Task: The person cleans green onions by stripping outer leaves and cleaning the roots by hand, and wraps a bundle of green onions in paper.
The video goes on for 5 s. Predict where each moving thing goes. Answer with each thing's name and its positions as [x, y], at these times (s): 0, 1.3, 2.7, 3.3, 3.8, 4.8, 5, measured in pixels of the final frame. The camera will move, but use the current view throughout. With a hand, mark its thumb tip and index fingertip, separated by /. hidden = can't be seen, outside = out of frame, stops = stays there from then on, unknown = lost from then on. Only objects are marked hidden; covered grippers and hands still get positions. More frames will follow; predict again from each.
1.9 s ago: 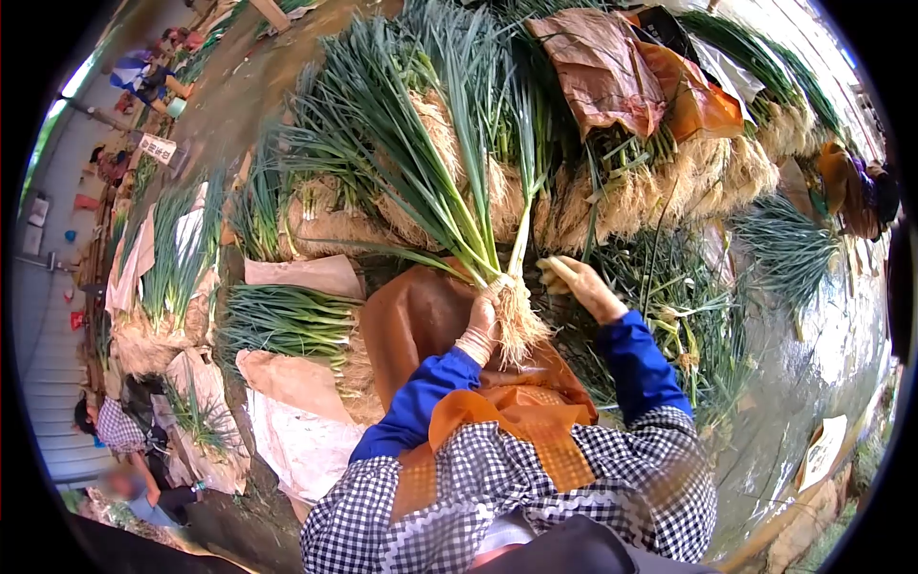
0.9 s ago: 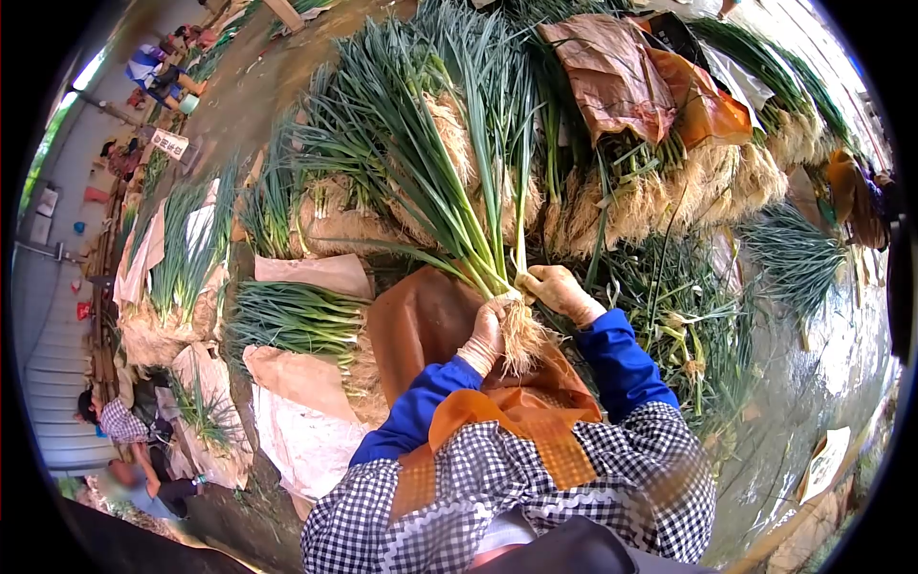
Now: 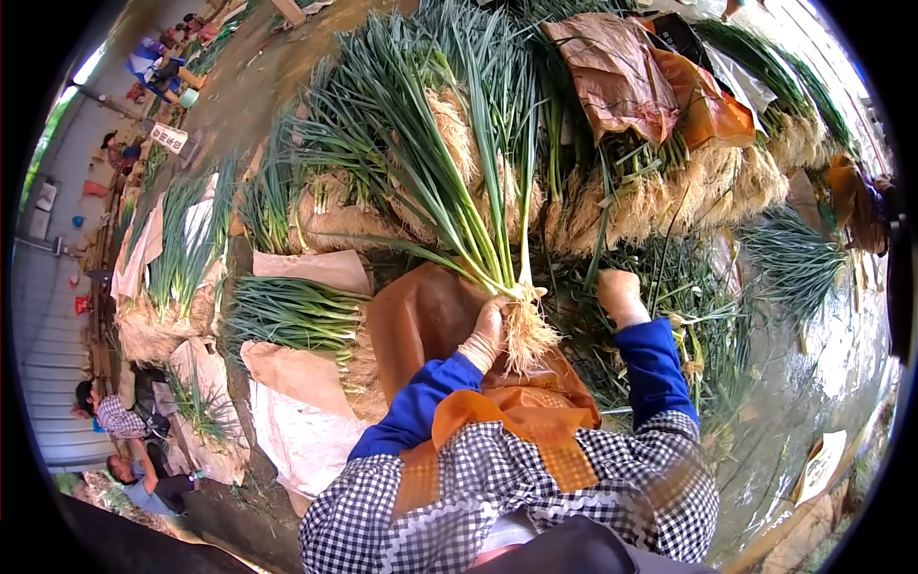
large bunch of green onions: [473, 222] [467, 224] [171, 365] [268, 332] [288, 324] hidden hidden
left hand: [514, 291]/[529, 285] [520, 287]/[525, 275] [160, 418]/[174, 386] [289, 340]/[297, 332] [334, 347]/[344, 338] [555, 304]/[556, 303] [548, 290]/[554, 295]
right hand: [589, 283]/[604, 283] [600, 252]/[595, 247] [543, 280]/[544, 302] [481, 277]/[488, 294] [545, 265]/[549, 278] [555, 252]/[570, 257] [548, 277]/[556, 291]

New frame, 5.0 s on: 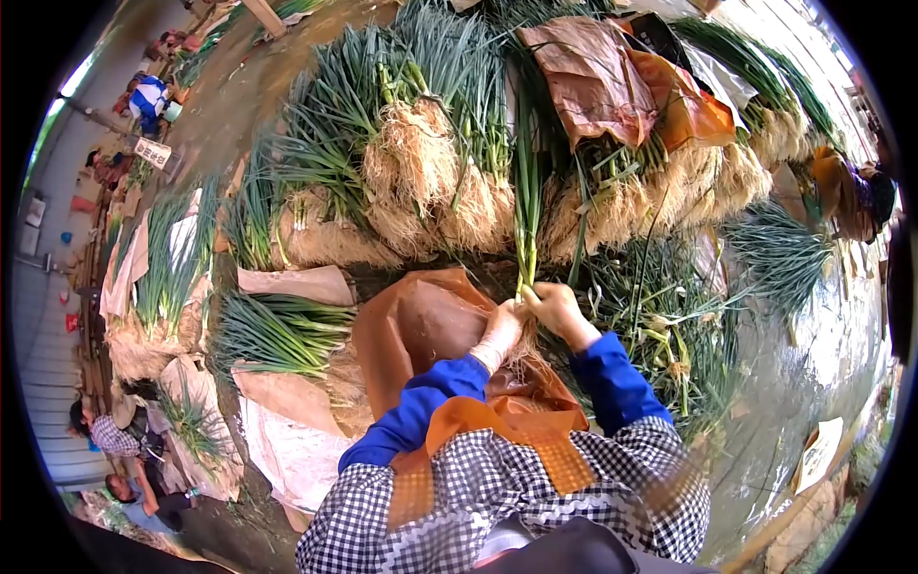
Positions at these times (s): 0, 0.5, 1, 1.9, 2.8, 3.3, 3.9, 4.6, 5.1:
left hand: [527, 300]/[534, 304] [535, 309]/[527, 295] [523, 300]/[526, 296] [512, 294]/[514, 288] [529, 309]/[523, 289] [526, 307]/[525, 295] [525, 305]/[527, 295] [522, 290]/[530, 288] [515, 287]/[523, 282]
right hand: [525, 288]/[534, 301] [521, 261]/[542, 266] [574, 332]/[576, 346] [596, 321]/[605, 333] [546, 299]/[553, 286] [533, 307]/[536, 303] [569, 312]/[586, 312] [538, 275]/[530, 283] [535, 235]/[537, 243]

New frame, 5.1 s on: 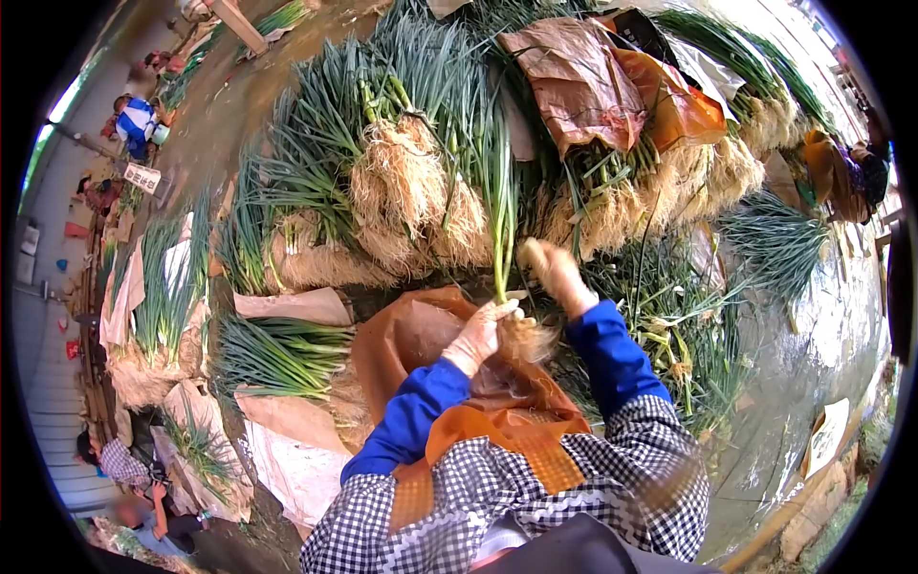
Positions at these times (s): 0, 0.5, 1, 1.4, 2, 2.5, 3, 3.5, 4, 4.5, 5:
small bunch of green onions: [502, 230] [433, 196] [474, 222] [484, 231] [480, 234] [507, 269] [502, 267] [506, 269] [514, 271] [479, 245] [523, 277]
left hand: [511, 302]/[518, 296] [486, 282]/[492, 273] [531, 310]/[527, 309] [546, 315]/[536, 312] [521, 305]/[515, 304] [548, 349]/[545, 346] [531, 339]/[532, 338] [529, 348]/[527, 347] [526, 340]/[528, 338] [507, 324]/[505, 311] [554, 351]/[547, 345]
right hand: [528, 249]/[530, 256] [585, 198]/[592, 198] [589, 244]/[587, 243] [574, 282]/[564, 277] [595, 298]/[591, 293] [562, 260]/[541, 264] [639, 344]/[649, 345] [557, 279]/[567, 295] [594, 336]/[600, 327] [573, 232]/[582, 239] [551, 282]/[550, 287]

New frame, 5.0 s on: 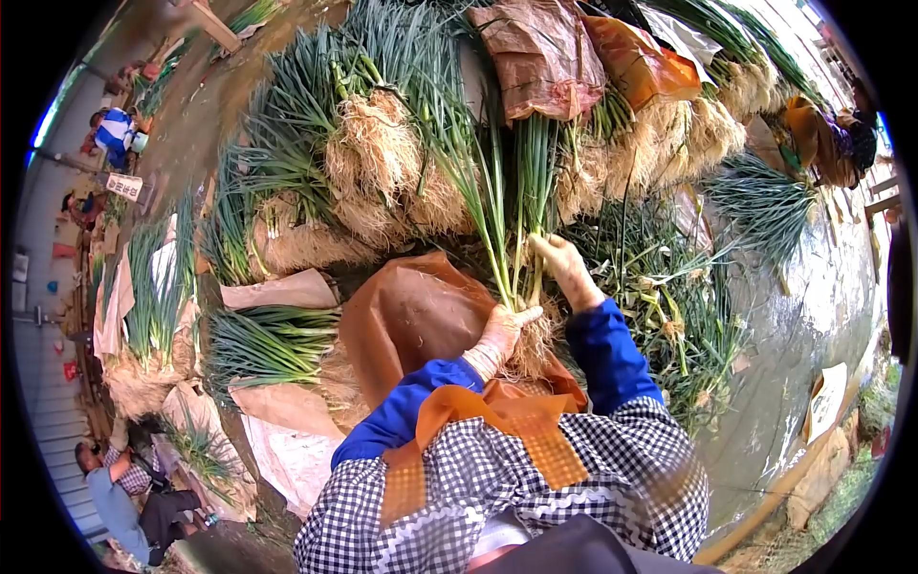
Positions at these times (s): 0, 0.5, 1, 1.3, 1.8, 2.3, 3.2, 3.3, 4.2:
left hand: [540, 311]/[532, 306] [526, 297]/[518, 296] [521, 294]/[519, 292] [515, 288]/[521, 287] [506, 290]/[524, 285] [498, 279]/[501, 280] [507, 287]/[512, 287] [509, 285]/[514, 285] [485, 286]/[499, 283]
right hand: [531, 239]/[530, 246] [644, 295]/[652, 295] [541, 231]/[535, 242] [574, 254]/[563, 261] [662, 276]/[682, 266] [523, 302]/[528, 308] [523, 229]/[520, 230] [522, 240]/[516, 241] [524, 354]/[539, 352]

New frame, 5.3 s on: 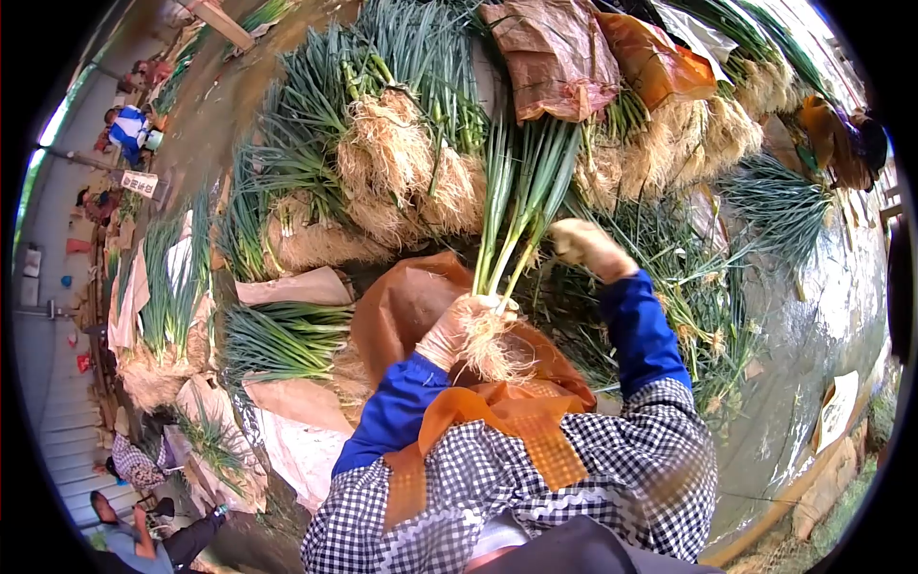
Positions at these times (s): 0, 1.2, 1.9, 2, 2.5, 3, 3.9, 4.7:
small bunch of green onions: [509, 222] [526, 235] [418, 212] [359, 188] [487, 236] [493, 236] [487, 236] [480, 233]
left hand: [493, 301]/[506, 296] [525, 308]/[526, 300] [400, 280]/[420, 271] [367, 276]/[382, 255] [532, 309]/[525, 305] [529, 299]/[530, 302] [523, 290]/[524, 282] [510, 294]/[519, 292]
right hand: [560, 227]/[559, 239] [527, 280]/[520, 291] [519, 231]/[537, 229] [521, 226]/[517, 229] [545, 224]/[542, 234] [599, 257]/[586, 264] [648, 286]/[660, 282] [539, 204]/[524, 215]

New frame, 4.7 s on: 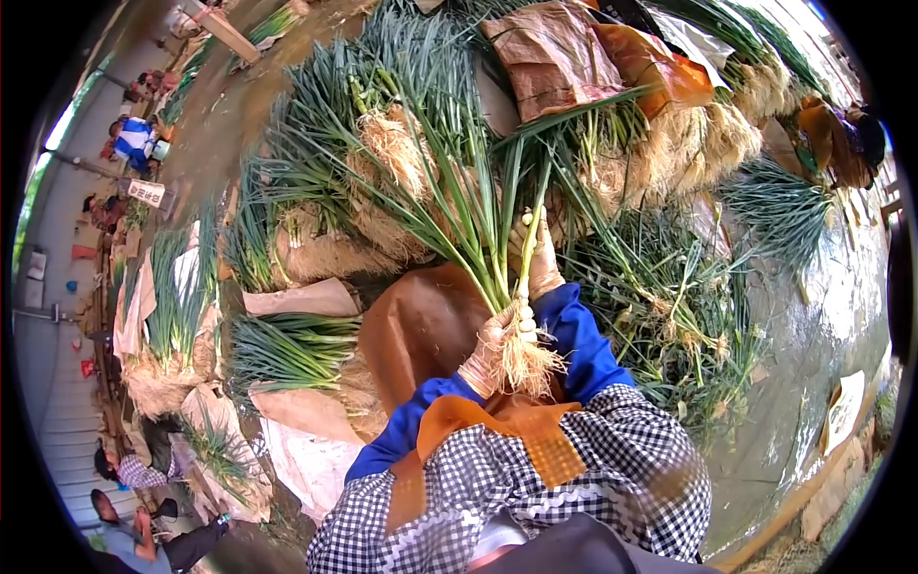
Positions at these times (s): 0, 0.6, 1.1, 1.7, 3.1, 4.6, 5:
small bunch of green onions: [485, 244] [486, 250] [483, 249] [501, 246] [495, 237] [503, 246] [510, 249]
left hand: [515, 303]/[524, 301] [514, 302]/[524, 298] [511, 298]/[520, 297] [515, 315]/[535, 296] [549, 313]/[551, 312] stops
right hand: [543, 214]/[528, 225] [569, 293]/[575, 282] [558, 354]/[566, 349] [574, 274]/[577, 267] [557, 236]/[562, 244] [609, 289]/[602, 298] [609, 303]/[599, 313]

